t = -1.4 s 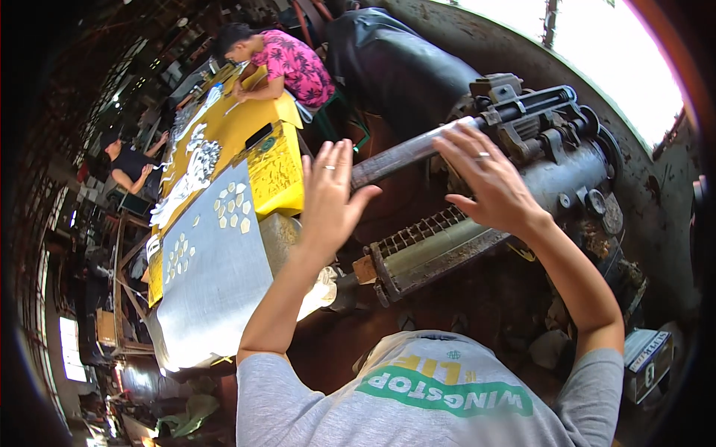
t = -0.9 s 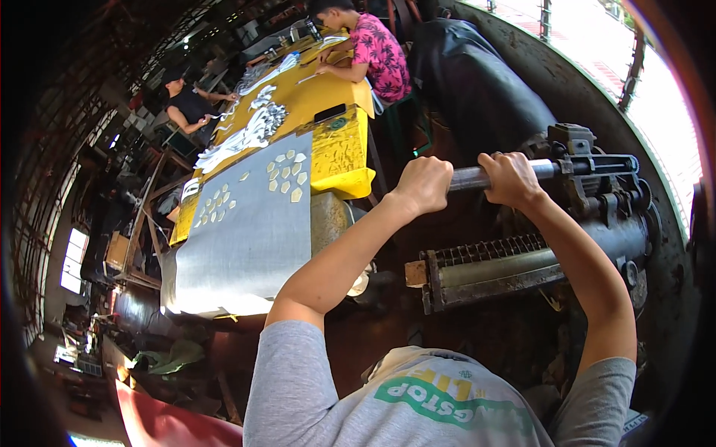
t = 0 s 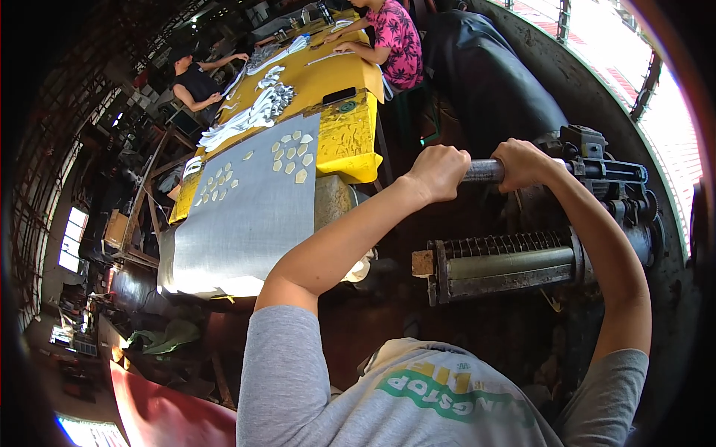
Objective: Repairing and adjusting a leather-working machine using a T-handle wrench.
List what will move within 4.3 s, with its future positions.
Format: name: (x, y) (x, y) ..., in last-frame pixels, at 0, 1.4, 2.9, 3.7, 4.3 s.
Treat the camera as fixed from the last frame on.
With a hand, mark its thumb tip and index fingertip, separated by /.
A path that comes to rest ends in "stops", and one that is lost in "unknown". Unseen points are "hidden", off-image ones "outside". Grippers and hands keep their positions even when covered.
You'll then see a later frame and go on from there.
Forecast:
left hand: (450, 175)/(453, 168) (471, 196)/(465, 193) (451, 171)/(456, 162) (452, 169)/(454, 159) (455, 157)/(460, 194)

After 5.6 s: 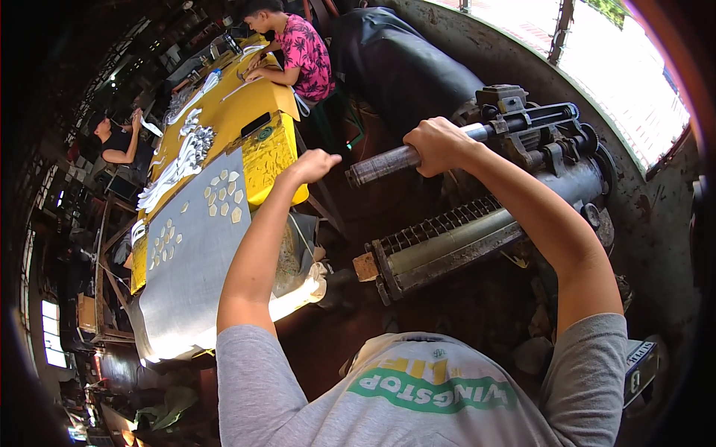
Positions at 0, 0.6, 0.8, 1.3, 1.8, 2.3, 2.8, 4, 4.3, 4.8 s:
left hand: (345, 158)/(337, 165) (405, 180)/(374, 187) (369, 156)/(346, 196) (384, 167)/(381, 155) (387, 153)/(379, 193) (406, 168)/(390, 138) (370, 195)/(370, 201) (364, 148)/(360, 133) (401, 196)/(380, 160) (349, 140)/(349, 139)

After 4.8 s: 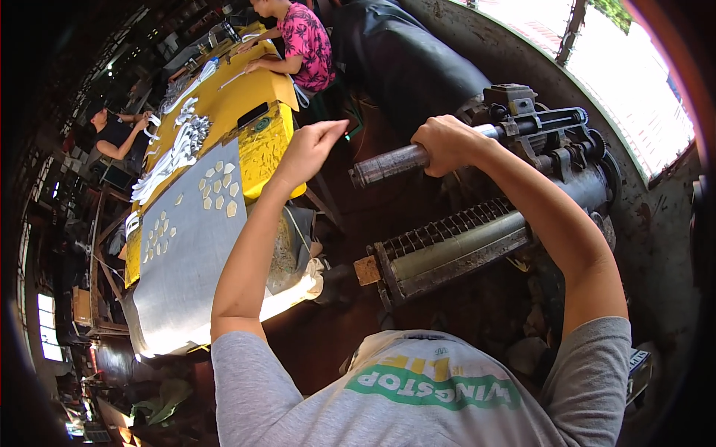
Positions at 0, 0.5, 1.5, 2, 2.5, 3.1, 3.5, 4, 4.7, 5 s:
left hand: (348, 136)/(349, 135) (402, 201)/(364, 181) (397, 200)/(369, 176) (398, 154)/(390, 136) (377, 190)/(367, 185) (404, 185)/(377, 154) (396, 174)/(384, 167) (411, 180)/(394, 148) (389, 184)/(382, 144) (396, 162)/(380, 181)
right hand: (434, 165)/(431, 155) (433, 165)/(429, 154) (433, 164)/(429, 154) (437, 164)/(432, 153) (433, 166)/(429, 154) (435, 172)/(436, 164) (435, 172)/(433, 163) (435, 173)/(434, 164) (433, 172)/(426, 156) (428, 173)/(415, 142)

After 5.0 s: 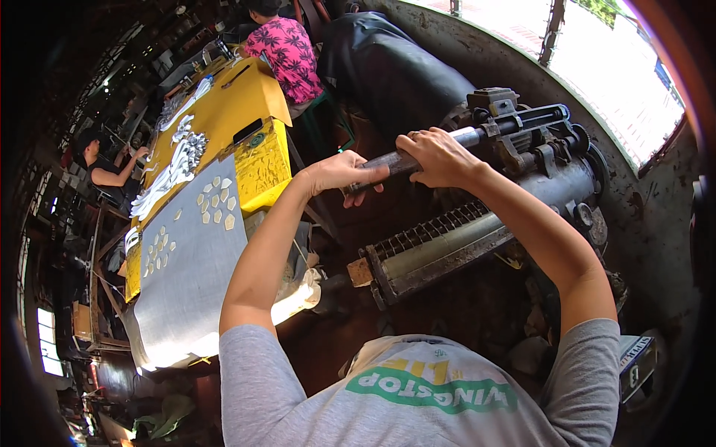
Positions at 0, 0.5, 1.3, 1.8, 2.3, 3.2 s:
left hand: (384, 169)/(370, 188) (354, 163)/(352, 150) (376, 151)/(369, 191) (364, 182)/(359, 169) (366, 173)/(369, 164) (363, 179)/(380, 193)

